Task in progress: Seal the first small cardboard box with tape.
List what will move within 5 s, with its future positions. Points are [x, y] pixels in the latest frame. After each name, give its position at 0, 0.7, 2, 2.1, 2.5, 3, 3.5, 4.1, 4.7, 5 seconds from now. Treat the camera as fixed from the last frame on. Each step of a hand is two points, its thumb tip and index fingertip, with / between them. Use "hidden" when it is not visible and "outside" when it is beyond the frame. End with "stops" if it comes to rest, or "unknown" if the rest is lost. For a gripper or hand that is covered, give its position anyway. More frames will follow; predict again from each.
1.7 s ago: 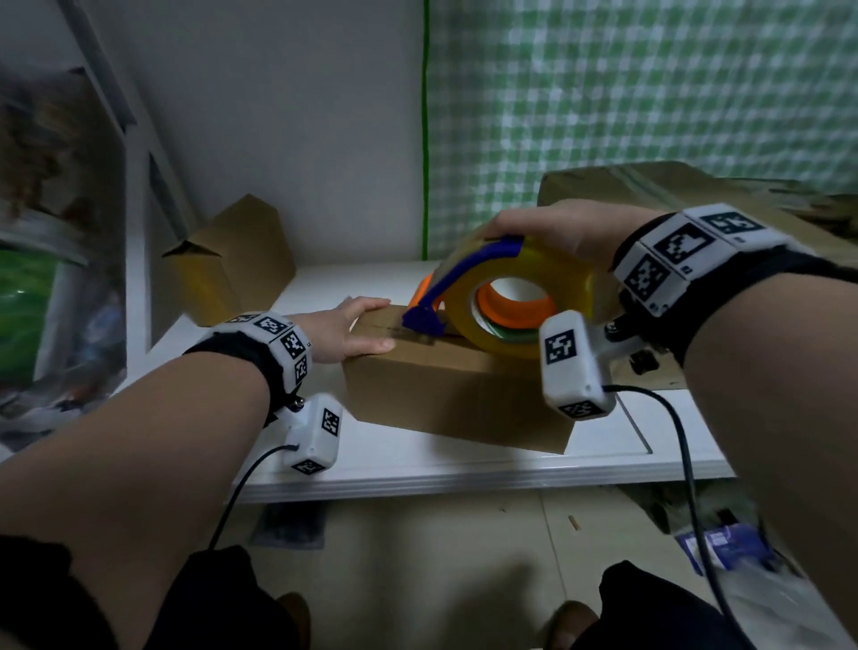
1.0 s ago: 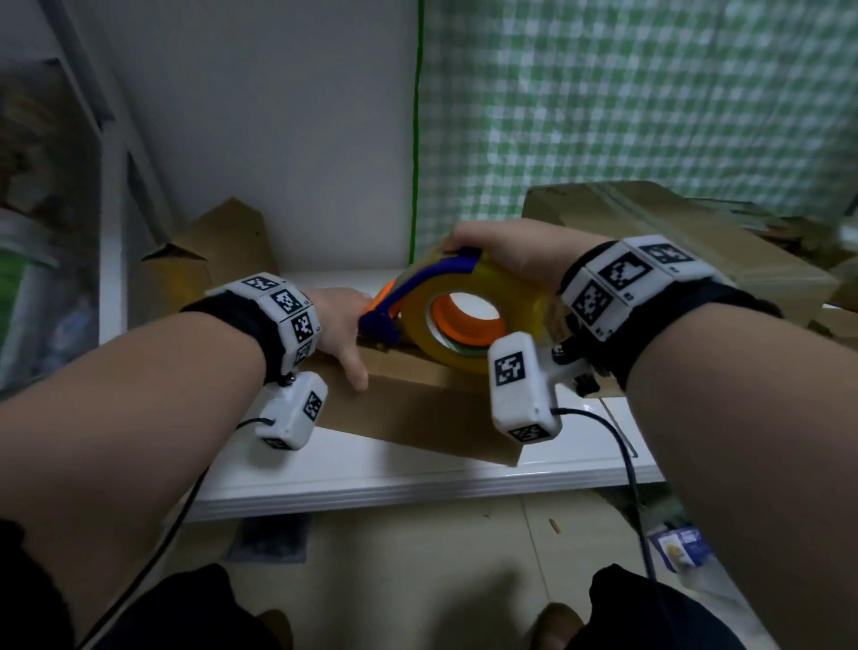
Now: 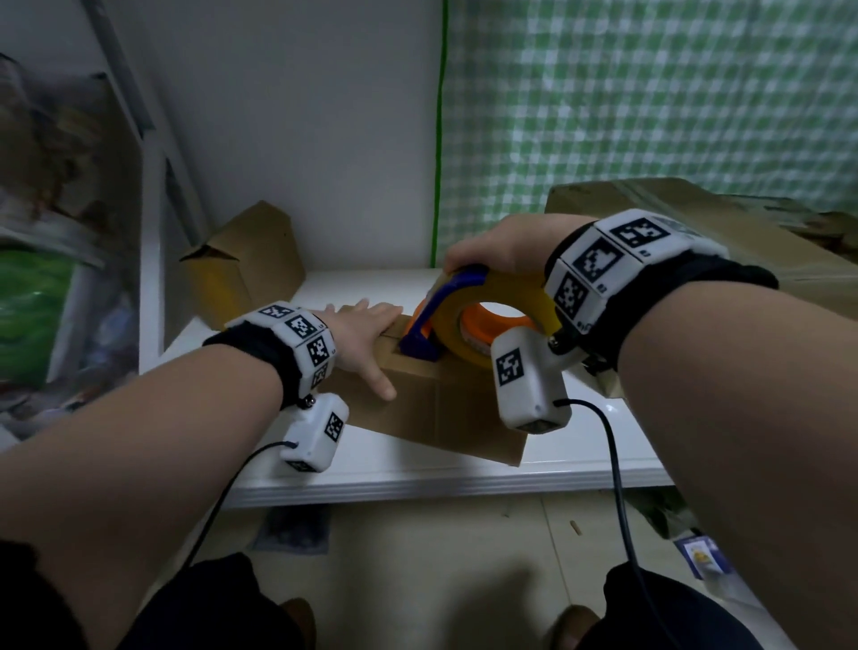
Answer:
small oblong cardboard box: [426, 389] [428, 385] [407, 369] [407, 366] [408, 368] [405, 365] [394, 359] [407, 361] [416, 363] [419, 363]
orange and blue tape dispenser with tape roll: [483, 318] [529, 324] [521, 330] [551, 341] [566, 353] [557, 368] [525, 377] [577, 399] [616, 427] [604, 434]
left hand: [393, 398]/[400, 311] [426, 404]/[411, 303] [415, 409]/[426, 306] [412, 406]/[431, 303] [464, 411]/[443, 304] [507, 401]/[472, 321] [477, 394]/[449, 343] [472, 392]/[472, 320] [473, 400]/[477, 324] [503, 387]/[479, 322]
right hand: [441, 263]/[472, 278] [497, 270]/[523, 291] [493, 276]/[503, 296] [524, 286]/[525, 306] [549, 294]/[553, 311] [548, 304]/[561, 339] [530, 317]/[530, 353] [586, 343]/[579, 371] [624, 372]/[610, 395] [597, 379]/[602, 412]

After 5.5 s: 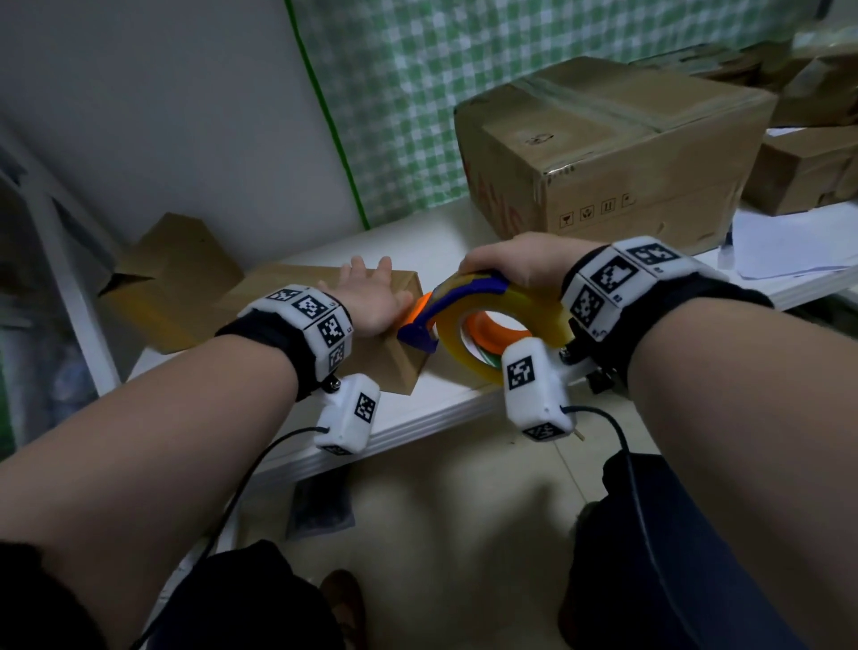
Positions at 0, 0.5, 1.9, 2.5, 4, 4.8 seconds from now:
small oblong cardboard box: [328, 322] [326, 321] [321, 320] [324, 322] [330, 347] [326, 349]
orange and blue tape dispenser with tape roll: [488, 324] [474, 306] [487, 320] [493, 270] [303, 267] [303, 267]
left hand: [408, 291]/[383, 257] [410, 292]/[389, 262] [407, 304]/[392, 269] [395, 359]/[400, 272] [340, 313]/[345, 339] [363, 356]/[318, 313]
right hand: [475, 280]/[459, 285] [450, 254]/[462, 267] [451, 267]/[467, 270] [454, 208]/[500, 231] [329, 328]/[382, 322] [353, 375]/[386, 343]

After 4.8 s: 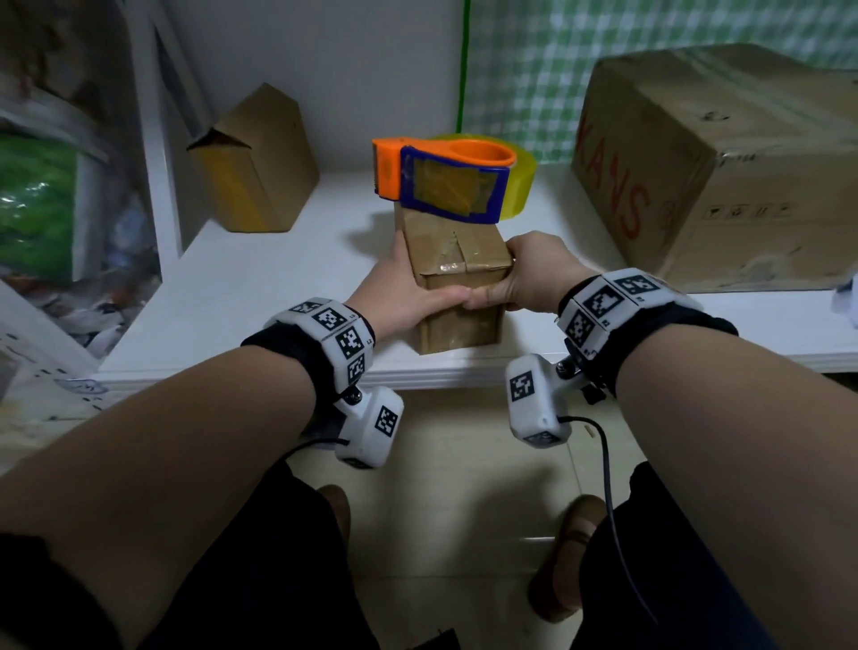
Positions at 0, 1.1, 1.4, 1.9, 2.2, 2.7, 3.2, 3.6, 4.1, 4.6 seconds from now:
small oblong cardboard box: [450, 268] [455, 270] [459, 272] [460, 268] [469, 260] [457, 253] stops
orange and blue tape dispenser with tape roll: [453, 177] [453, 177] [453, 177] [453, 177] [470, 165] [506, 157] [566, 149] [579, 177] [630, 223] [607, 240]
left hand: [473, 288]/[426, 233] [459, 225]/[432, 251] [482, 226]/[438, 260] [468, 231]/[416, 248] [458, 236]/[411, 234] [443, 248]/[426, 266] [431, 123]/[449, 151] [441, 166]/[449, 156] [410, 192]/[410, 193] [414, 210]/[416, 216]
right hand: [456, 304]/[487, 283] [429, 260]/[478, 282] [445, 262]/[478, 282] [484, 213]/[534, 236] [470, 194]/[500, 159] [496, 153]/[518, 166] [559, 88]/[579, 134] [565, 97]/[568, 151] [578, 140]/[594, 177] [558, 163]/[584, 194]

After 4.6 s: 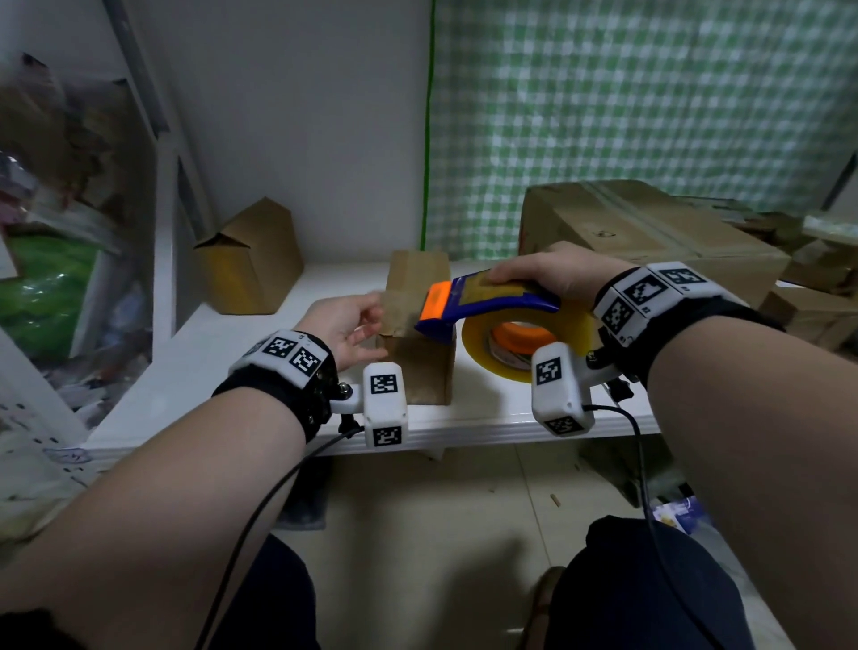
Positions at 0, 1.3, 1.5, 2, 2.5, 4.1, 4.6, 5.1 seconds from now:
orange and blue tape dispenser with tape roll: [513, 323] [466, 324] [466, 324] [463, 326] [441, 327] hidden [460, 326] [462, 327]
left hand: [383, 300]/[384, 304] [354, 328]/[348, 338] [355, 328]/[349, 339] [367, 339]/[362, 351] [376, 342]/[374, 360] [393, 374]/[412, 322] [375, 348]/[401, 317] [378, 338]/[404, 311]
right hand: [481, 271]/[506, 290] [431, 272]/[466, 290] [434, 274]/[467, 291] [433, 283]/[468, 292] [436, 283]/[459, 300] unknown

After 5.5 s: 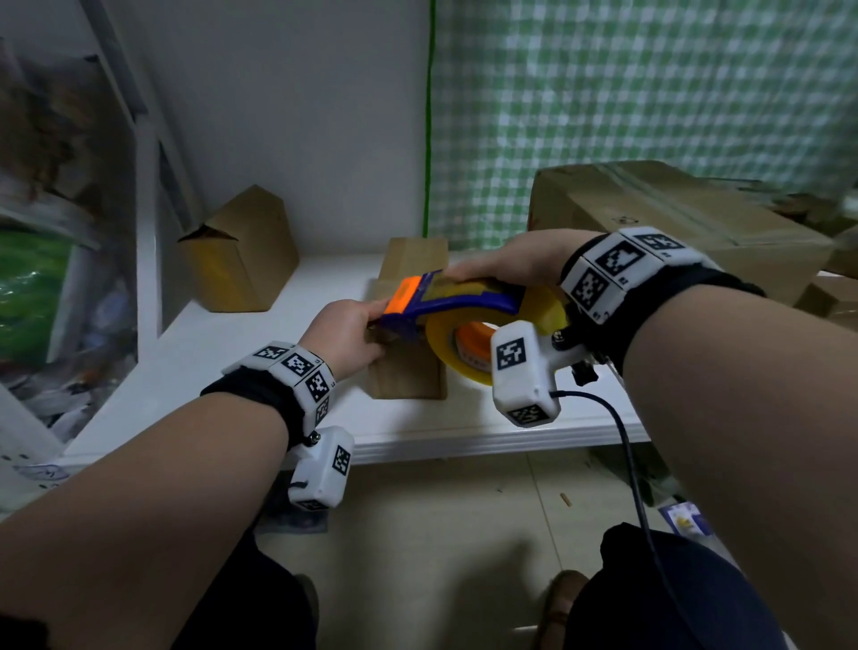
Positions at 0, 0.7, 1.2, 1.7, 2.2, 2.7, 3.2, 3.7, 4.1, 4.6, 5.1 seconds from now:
orange and blue tape dispenser with tape roll: [469, 323] [530, 318] [515, 329] [489, 344] [525, 359] [519, 364] [511, 375] [534, 371] [522, 371] [492, 362] [488, 359]
left hand: [377, 345]/[404, 307] [380, 348]/[396, 303] [368, 338]/[388, 294] [394, 365]/[412, 288] [386, 360]/[414, 293] [393, 347]/[410, 294] [418, 315]/[402, 286] [416, 315]/[400, 287] [419, 315]/[406, 282] [424, 317]/[407, 298] [423, 321]/[405, 311]
right hand: [436, 271]/[475, 303] [499, 284]/[527, 298] [483, 284]/[514, 311] [467, 294]/[492, 328] [508, 312]/[522, 338] [507, 316]/[517, 344] [494, 324]/[508, 355] [517, 319]/[528, 351] [494, 324]/[520, 345] [472, 317]/[486, 336] [468, 312]/[480, 335]

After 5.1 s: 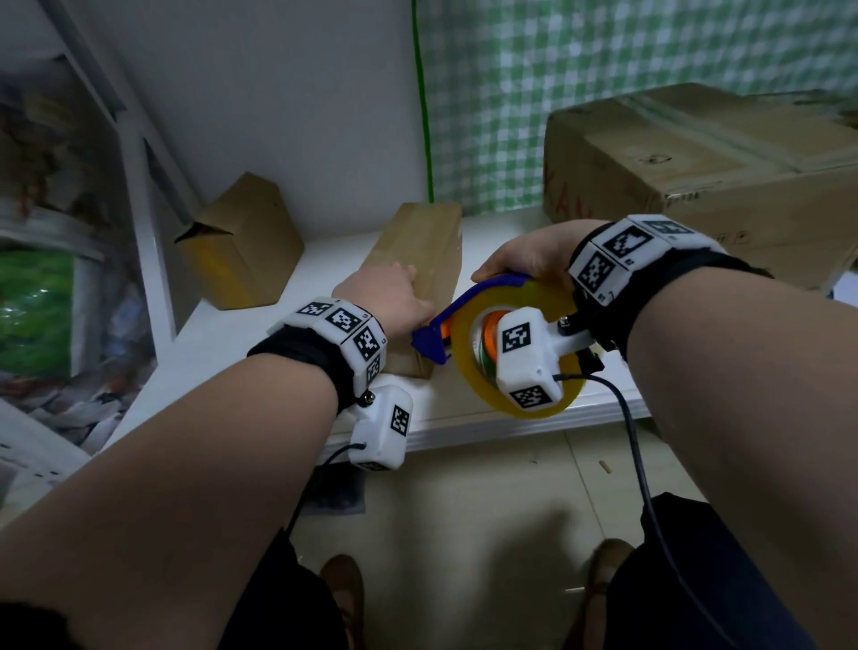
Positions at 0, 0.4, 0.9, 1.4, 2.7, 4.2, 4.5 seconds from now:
small oblong cardboard box: [413, 284] [410, 285] [395, 303] [394, 307] [401, 315] [406, 305] [406, 307]
orange and blue tape dispenser with tape roll: [501, 340] [528, 284] [415, 226] [390, 233] stops
left hand: [430, 303]/[410, 293] [429, 316]/[413, 296] [398, 338]/[394, 284] [387, 315]/[399, 278] [405, 312]/[415, 294] [365, 319]/[394, 278] [380, 331]/[396, 283]
right hand: [475, 289]/[490, 314] [506, 230]/[515, 252] [409, 228]/[427, 227] [410, 250]/[402, 207] [419, 314]/[430, 306] [389, 309]/[396, 283] [378, 291]/[395, 282]

